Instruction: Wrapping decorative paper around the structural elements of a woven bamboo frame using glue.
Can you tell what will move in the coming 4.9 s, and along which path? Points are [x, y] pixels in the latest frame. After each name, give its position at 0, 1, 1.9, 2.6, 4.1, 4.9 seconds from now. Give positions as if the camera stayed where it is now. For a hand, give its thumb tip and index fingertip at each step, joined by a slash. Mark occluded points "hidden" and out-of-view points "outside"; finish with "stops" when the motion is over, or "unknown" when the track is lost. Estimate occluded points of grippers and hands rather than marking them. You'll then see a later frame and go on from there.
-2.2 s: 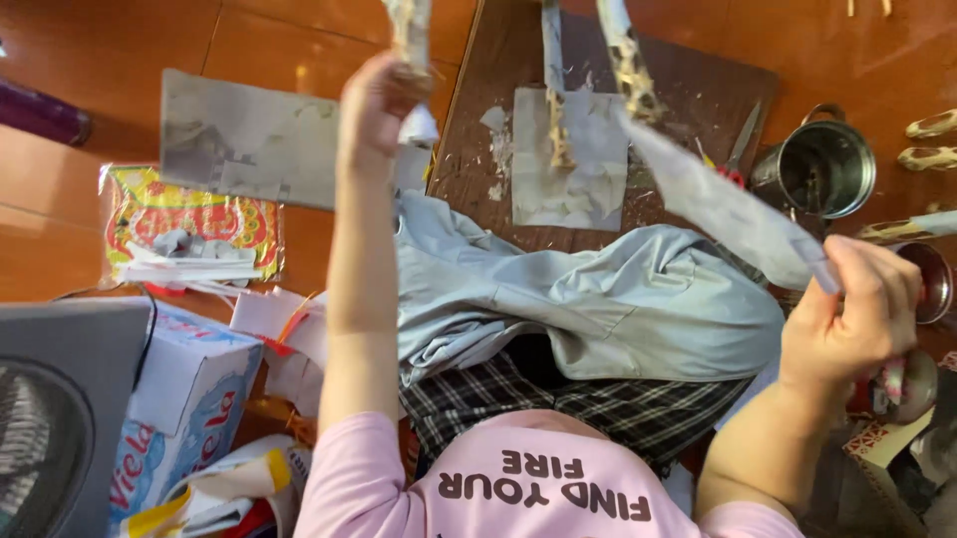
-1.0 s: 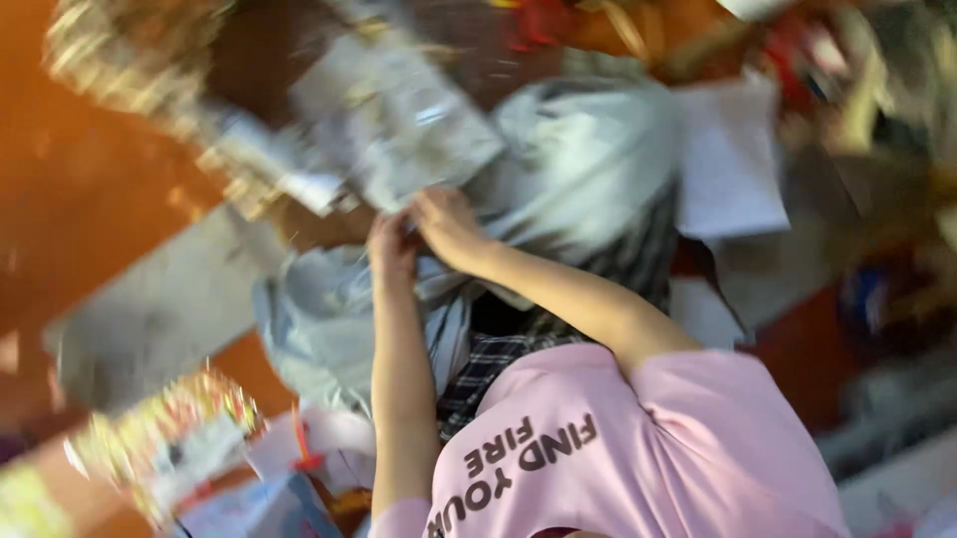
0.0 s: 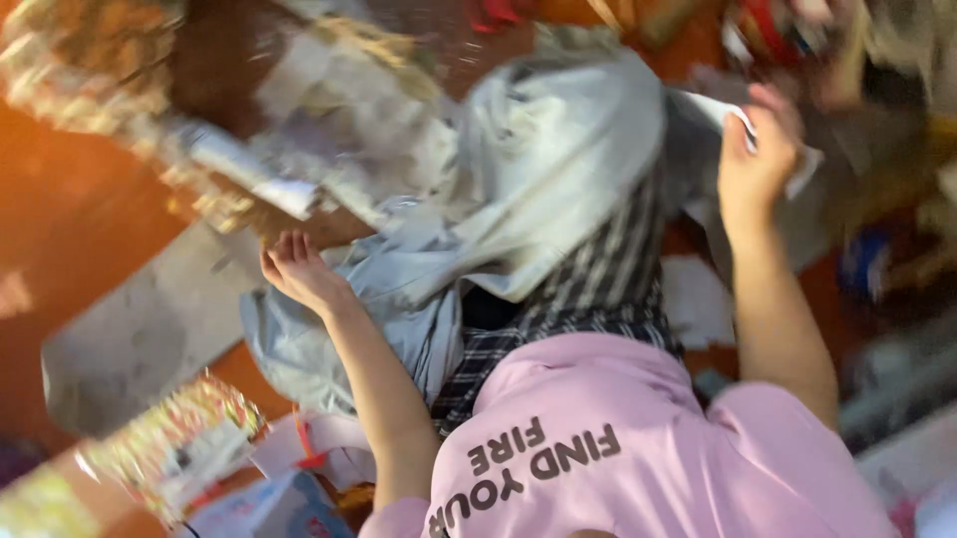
woven bamboo animal frame: [97, 67] [43, 70] [119, 89] [149, 114] [269, 149] [184, 99]
small grey paper sheet: [366, 134] [366, 134] [366, 134] [366, 134] [366, 134] [291, 69]
white paper sheet: [740, 131] [207, 206] [238, 173] [193, 128] [226, 146] [201, 124]
left hand: [271, 243]/[262, 238] [101, 194]/[145, 163] [151, 102]/[188, 133] [221, 135]/[190, 131] [184, 126]/[209, 112] [182, 120]/[210, 107]
right hand: [729, 122]/[731, 121] [114, 87]/[85, 67] [169, 111]/[171, 66] [181, 73]/[189, 85] [393, 167]/[377, 157] [345, 120]/[339, 114]

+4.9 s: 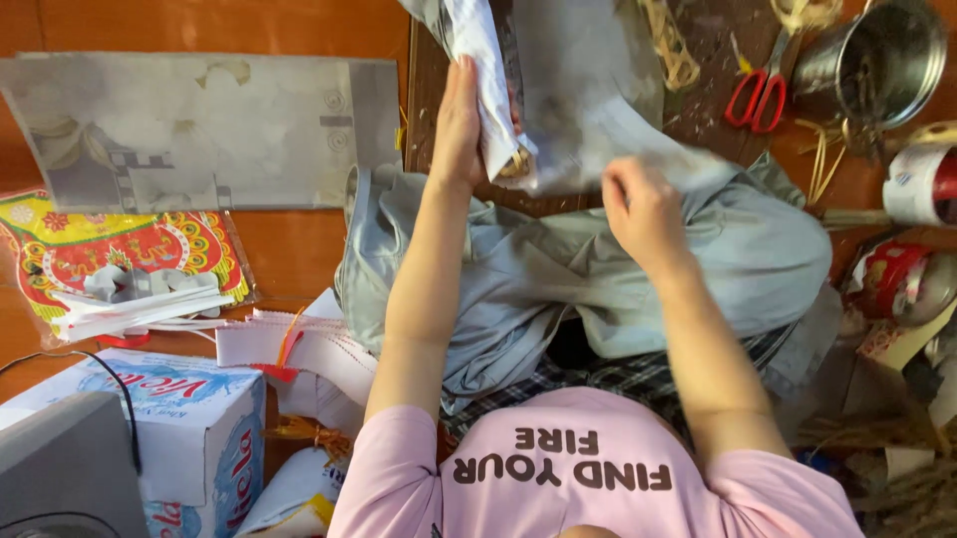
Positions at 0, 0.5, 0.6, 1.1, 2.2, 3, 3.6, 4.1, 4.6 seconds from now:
woven bamboo animal frame: [471, 37] outside outside outside outside outside [428, 1] outside outside
small grey paper sheet: [606, 112] [492, 154] [462, 111] [451, 99] [438, 122] [459, 77] [491, 102] [482, 78] [480, 76]
white paper sheet: [486, 82] outside [480, 20] [540, 220] [535, 205] [515, 229] [522, 226] [530, 223] [530, 219]
left hand: [463, 59]/[488, 64] [462, 86]/[490, 97] [460, 85]/[488, 94] [468, 122]/[494, 121] [347, 117]/[321, 88] [505, 84]/[423, 58] [511, 69]/[467, 33] [510, 77]/[482, 52] [510, 74]/[482, 48]
right hand: [609, 184]/[611, 177] outside outside outside [465, 17]/outside [508, 38]/[461, 58] [559, 171]/[538, 161] [516, 71]/[518, 56] [507, 76]/[503, 68]

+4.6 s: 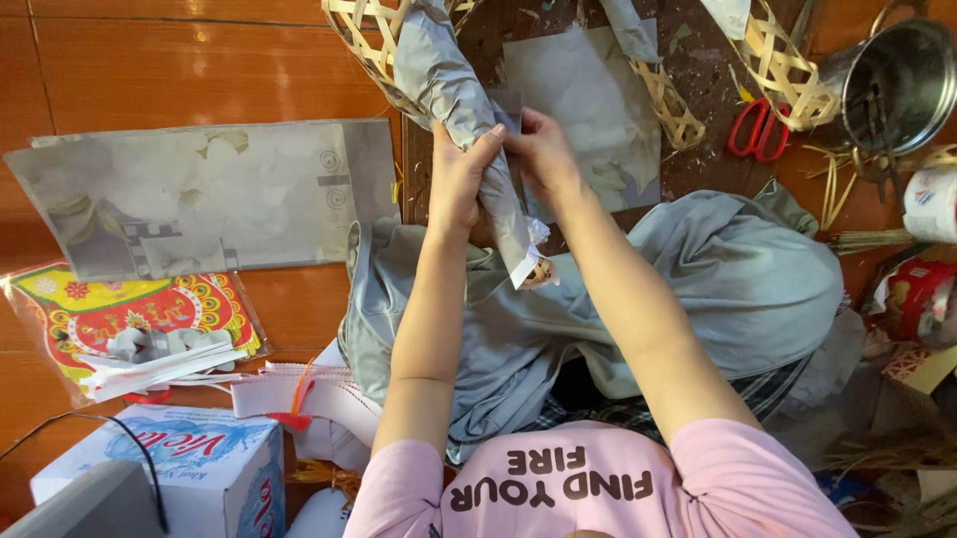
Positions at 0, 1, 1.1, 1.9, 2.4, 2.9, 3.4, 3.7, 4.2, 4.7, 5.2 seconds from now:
woven bamboo animal frame: [392, 42] [396, 39] [394, 43] outside stops
small grey paper sheet: [470, 131] [459, 108] [451, 98] outside outside outside outside outside outside hidden hidden
stack of small grey paper sheets: [586, 117] [586, 117] [586, 117] [586, 117] [544, 123] [886, 324] [766, 361] [757, 359] [847, 420] [819, 432] [819, 432]
left hand: [497, 130]/[469, 104] [467, 119]/[459, 105] [461, 122]/[465, 100] [405, 123]/[409, 104] [444, 148]/[441, 133] [559, 305]/[561, 271] [669, 431]/[685, 419] [662, 433]/[680, 421] [465, 221]/[464, 207] [325, 169]/[318, 159] [350, 179]/[347, 175]
right hand: [497, 127]/[492, 119] [476, 109]/[499, 47] [453, 140]/[484, 65] [577, 133]/[595, 92] [586, 146]/[596, 151] [867, 324]/[920, 325] [742, 380]/[751, 387] [717, 369]/[755, 388] [809, 426]/[843, 434] [819, 317]/[820, 314] [638, 243]/[649, 242]

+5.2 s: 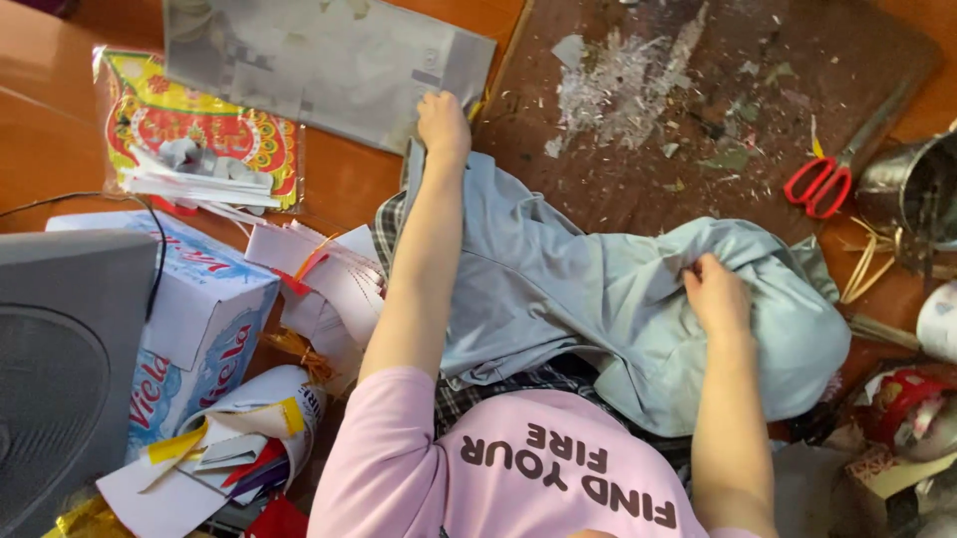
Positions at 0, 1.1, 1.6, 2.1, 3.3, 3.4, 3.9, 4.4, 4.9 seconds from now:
long grey printed paper sheet: [329, 60] [331, 61] [397, 105] [434, 118] [620, 81] stops
stack of long grey printed sheets: hidden hidden hidden hidden [304, 22] [306, 20] outside [662, 179] [648, 202]
left hand: [448, 107]/[446, 103] [460, 110]/[455, 99] [455, 84]/[460, 87] [516, 76]/[519, 73] [350, 91]/[300, 116] [320, 94]/[318, 104] [417, 8]/outside [541, 240]/[547, 218] [532, 199]/[540, 202]
right hand: [691, 263]/[700, 267] [680, 271]/[704, 247] [688, 260]/[703, 246] [684, 241]/[704, 247] [507, 254]/[527, 207] [510, 254]/[526, 206] [564, 203]/[557, 187] [786, 245]/[739, 235] [731, 276]/[715, 262]

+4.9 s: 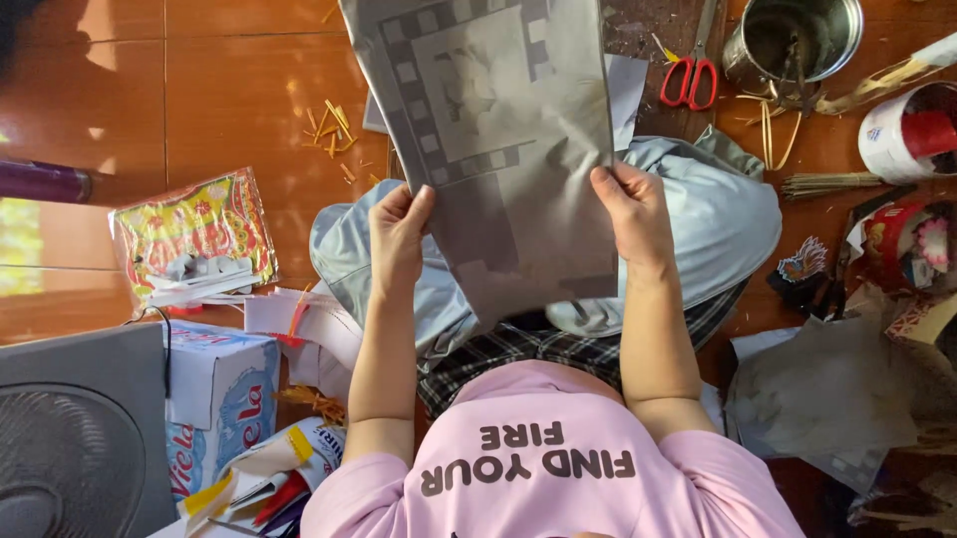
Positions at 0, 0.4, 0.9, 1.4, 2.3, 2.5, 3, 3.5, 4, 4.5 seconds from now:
long grey printed paper sheet: [625, 97] [625, 97] [625, 97] [625, 97] [555, 129] [557, 130] [552, 127] [557, 111] [544, 121] [551, 129]
stack of long grey printed sheets: [501, 149] [513, 201] [493, 206] [891, 383] [925, 455] stops
glue brush stick: [797, 72] [797, 72] hidden hidden [871, 89] [837, 88] [788, 98] [593, 173] [652, 115] [455, 121]
left hand: [426, 189]/[437, 190] [423, 220]/[405, 220] [421, 188]/[390, 180] [461, 155]/[460, 143] [442, 160]/[414, 139] [448, 162]/[414, 144] [439, 159]/[433, 158] [444, 166]/[441, 160] [443, 173]/[444, 165] [450, 176]/[456, 173]
right hand: [595, 172]/[578, 169] [599, 182]/[595, 158] [608, 230]/[652, 165] [938, 423]/[956, 418] [848, 133]/[863, 140] [810, 147]/[805, 153] [785, 139]/[773, 128] [614, 224]/[617, 204] [644, 184]/[659, 149] [501, 174]/[487, 140]

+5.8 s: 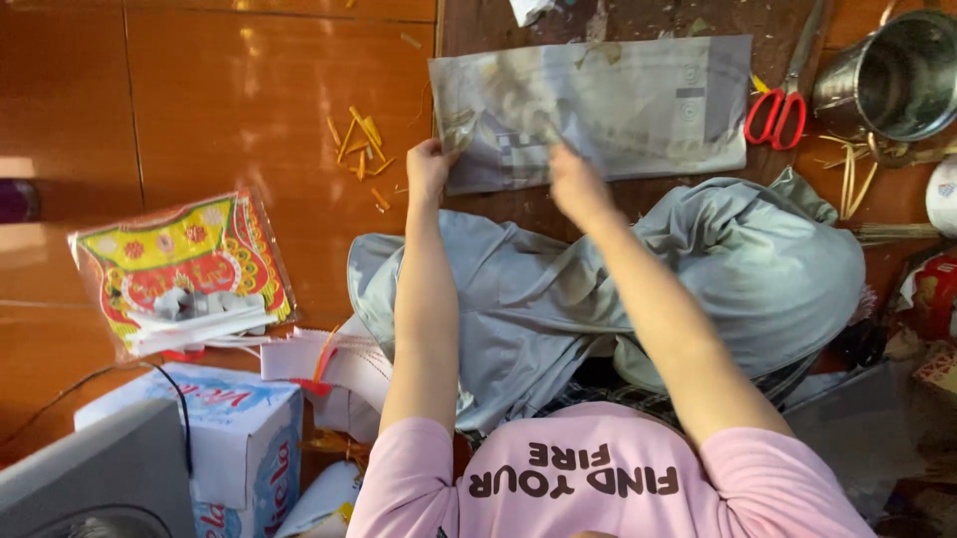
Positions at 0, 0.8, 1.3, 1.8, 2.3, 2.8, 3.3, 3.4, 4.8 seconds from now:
woven bamboo animal frame: [531, 9] [531, 9] [531, 9] [531, 9] [531, 9] hidden hidden hidden outside
long grey printed paper sheet: [589, 114] [582, 84] [585, 70] [573, 79] [577, 78] [583, 78] [580, 82] [577, 79] [546, 79]
glue brush stick: [535, 117] [882, 104] [561, 159] [735, 87] [751, 72] [490, 86] hidden hidden hidden
left hand: [460, 148]/[457, 141] [439, 116]/[443, 123] [463, 132]/[463, 119] [455, 137]/[457, 126] [454, 140]/[456, 127] [449, 136]/[454, 127] [440, 134]/[452, 127] [439, 134]/[450, 126] [535, 3]/[507, 9]
right hand: [558, 167]/[551, 153] [858, 150]/[850, 145] [585, 222]/[581, 196] [720, 154]/[734, 140] [739, 136]/[751, 109] [537, 166]/[529, 118] [602, 230]/[590, 200] [656, 210]/[647, 190] outside

